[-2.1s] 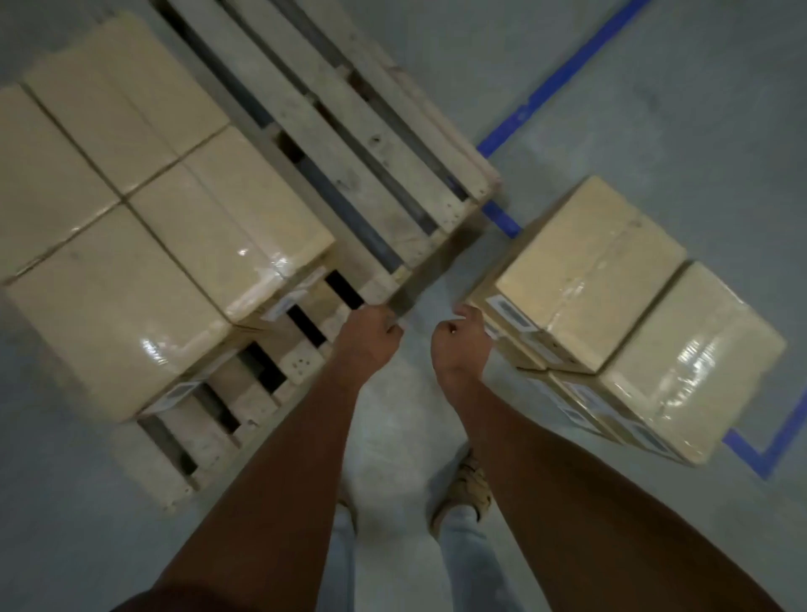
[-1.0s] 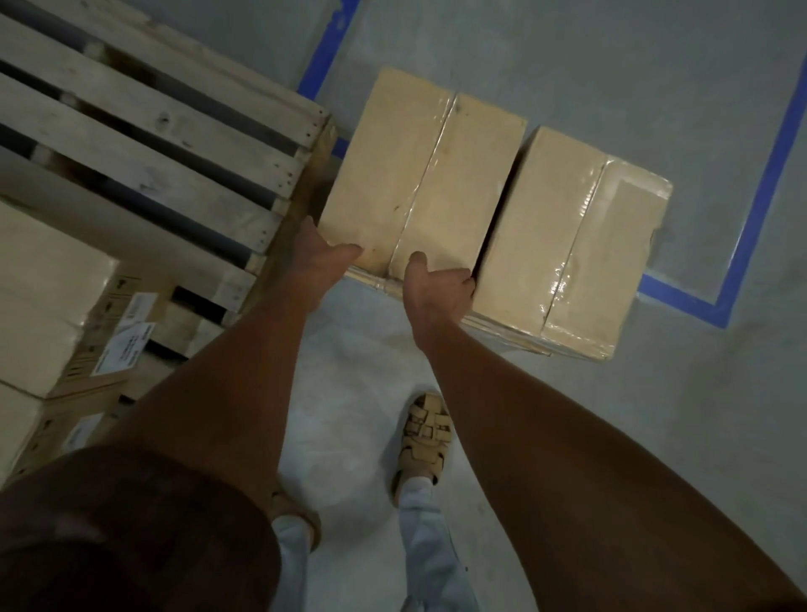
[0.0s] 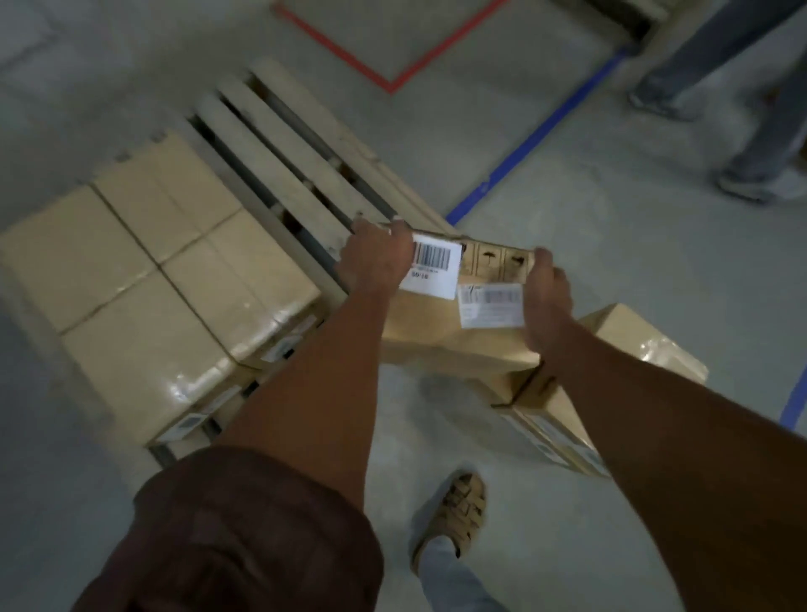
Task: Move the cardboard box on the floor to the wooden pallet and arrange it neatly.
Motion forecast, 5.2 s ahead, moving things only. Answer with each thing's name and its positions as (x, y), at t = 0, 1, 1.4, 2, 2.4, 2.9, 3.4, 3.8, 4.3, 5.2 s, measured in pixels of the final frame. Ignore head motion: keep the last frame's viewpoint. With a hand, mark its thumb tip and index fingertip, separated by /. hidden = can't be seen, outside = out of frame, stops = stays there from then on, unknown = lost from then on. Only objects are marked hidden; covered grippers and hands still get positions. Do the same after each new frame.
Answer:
taped cardboard box labelled 50/18: (454, 300) (66, 321) (63, 329) (65, 328) (76, 331) (77, 336) (46, 311) (110, 346) (160, 291) (123, 345)
left hand: (396, 216)/(367, 231) outside outside outside outside outside outside outside/(12, 387) (50, 295)/(74, 298) (46, 392)/(50, 380)
right hand: (540, 244)/(524, 268) (29, 213)/(70, 254) (23, 221)/(72, 256) (59, 214)/(85, 254) (69, 218)/(103, 263) (53, 236)/(71, 295) (73, 277)/(94, 293) (95, 294)/(162, 297) (192, 257)/(232, 274) (113, 290)/(174, 291)

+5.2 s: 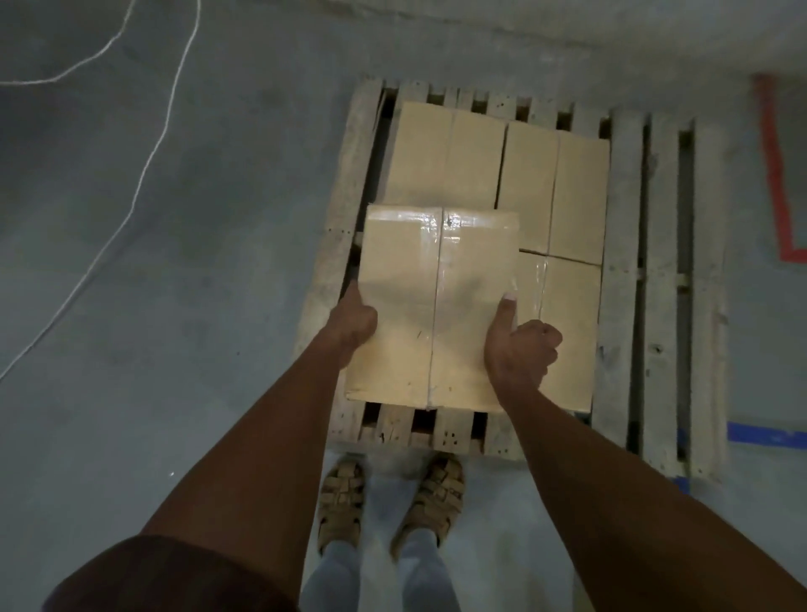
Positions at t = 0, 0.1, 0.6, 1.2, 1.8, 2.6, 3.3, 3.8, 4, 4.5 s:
taped cardboard box labelled 50/18: (435, 307) (420, 306) (335, 286) (445, 306) (487, 217) (464, 224) (430, 265) (456, 208) (440, 211) (441, 205)
left hand: (378, 311)/(373, 285) (371, 300)/(340, 282) (283, 299)/(287, 323) (403, 232)/(383, 254) (358, 98)/(380, 169) (386, 31)/(411, 95) (348, 261)/(327, 296) (376, 82)/(354, 118) (347, 113)/(329, 143) (351, 108)/(349, 157)
right hand: (513, 296)/(530, 324) (508, 287)/(517, 319) (337, 290)/(385, 267) (524, 260)/(533, 281) (665, 191)/(583, 236) (629, 164)/(569, 185) (458, 307)/(467, 351) (597, 113)/(540, 173) (580, 129)/(538, 174) (547, 137)/(531, 174)

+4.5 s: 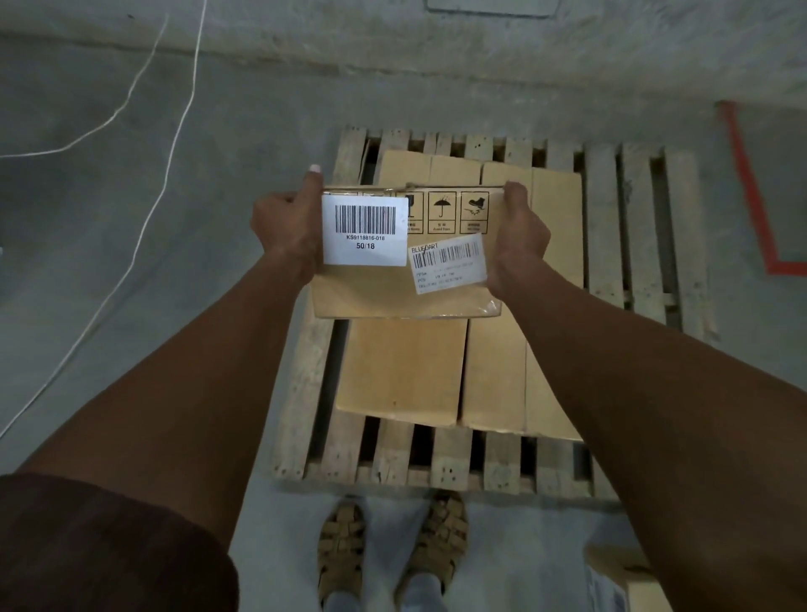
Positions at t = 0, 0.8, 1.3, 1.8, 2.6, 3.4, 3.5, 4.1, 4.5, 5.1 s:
taped cardboard box labelled 50/18: (407, 252) (408, 328) (397, 317) (393, 307) (414, 308) (382, 315) stops
left hand: (318, 171)/(317, 215) (347, 277)/(363, 304) (367, 298)/(356, 306) (370, 306)/(360, 309) (345, 373)/(344, 373) (419, 371)/(393, 336) (457, 394)/(459, 363) (639, 592)/(642, 596) outside outside
right hand: (500, 185)/(490, 218) (460, 304)/(464, 317) (458, 338)/(466, 307) (461, 353)/(467, 354) (464, 375)/(469, 380) (502, 415)/(497, 416) (512, 429)/(506, 432) outside outside outside

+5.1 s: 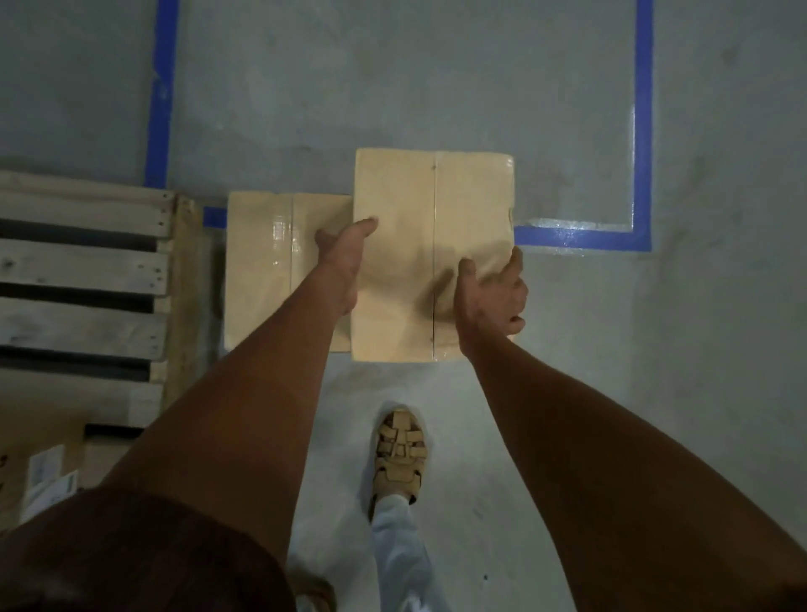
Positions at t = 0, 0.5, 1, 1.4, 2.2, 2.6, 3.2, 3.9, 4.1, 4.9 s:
taped cardboard box labelled 50/21: (432, 255) (356, 297) outside outside outside outside outside outside outside outside
left hand: (375, 218)/(332, 228) (244, 244)/(265, 278) unknown
right hand: (469, 259)/(517, 253) (440, 264)/(438, 280) outside outside outside outside outside outside outside outside

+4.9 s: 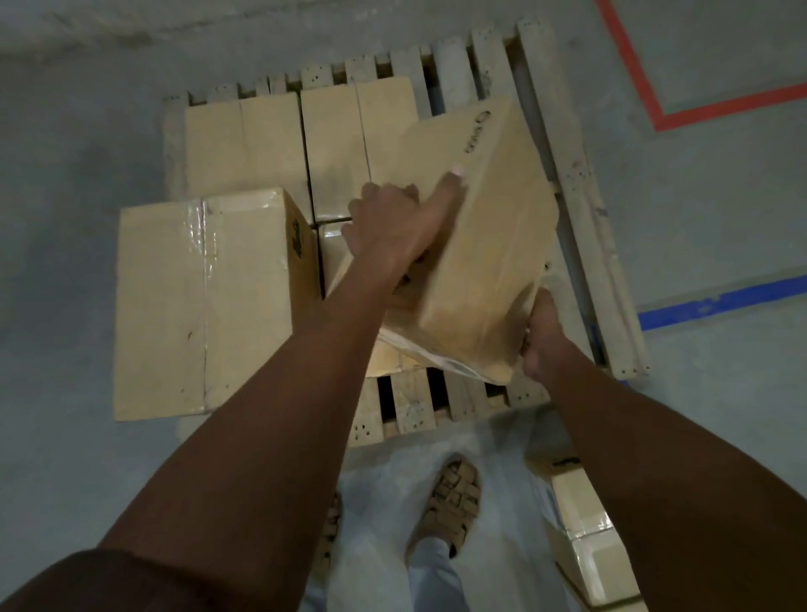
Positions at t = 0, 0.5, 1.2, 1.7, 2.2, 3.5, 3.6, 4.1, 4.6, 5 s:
taped cardboard box labelled 50/21: (460, 246) (462, 252) (430, 239) (458, 255) (471, 247) (474, 238) (463, 237) (434, 240) (408, 262) (404, 269)
left hand: (456, 166)/(413, 205) (440, 289)/(381, 268) (397, 243)/(348, 270) (389, 270)/(415, 289) (435, 237)/(401, 234) (386, 178)/(367, 214) (368, 148)/(350, 186) (316, 147)/(307, 182) (323, 274)/(314, 311) (339, 307)/(330, 345)
right hand: (533, 281)/(516, 302) (537, 235)/(544, 259) (536, 249)/(520, 275) (535, 239)/(525, 268) (548, 211)/(523, 237) (622, 155)/(583, 199) (619, 128)/(565, 182) (608, 141)/(545, 205) (524, 277)/(505, 295) (467, 291)/(474, 292)

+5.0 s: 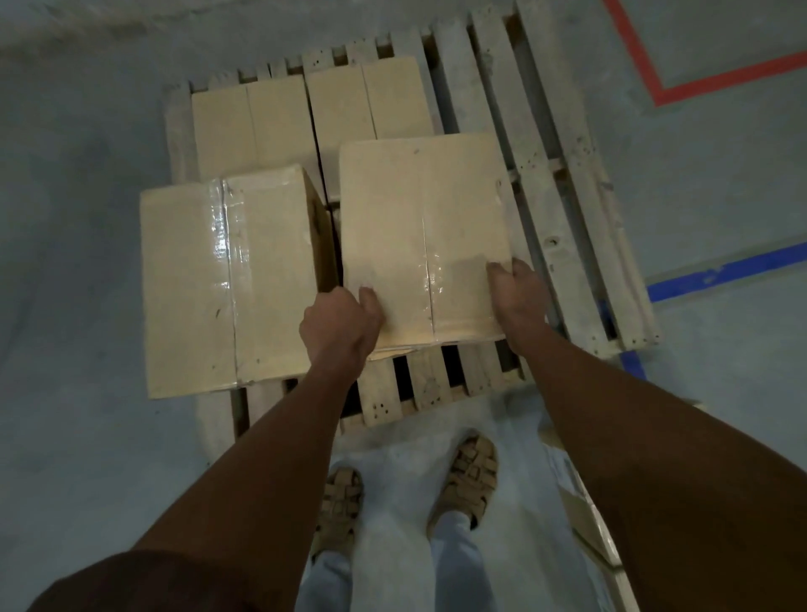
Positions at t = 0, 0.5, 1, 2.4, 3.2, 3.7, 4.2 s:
taped cardboard box labelled 50/21: (426, 240) (441, 220) (471, 205) (405, 239) stops
left hand: (366, 277)/(357, 317) (382, 231)/(363, 250) (417, 220)/(375, 194) (361, 251)/(336, 279) (248, 295)/(175, 262) (247, 302)/(146, 306) (258, 302)/(203, 264)
right hand: (490, 258)/(495, 261) (519, 204)/(525, 226) (521, 223)/(548, 239) (469, 235)/(483, 224) (274, 351)/(281, 259) (334, 373)/(278, 294) (276, 319)/(280, 290)

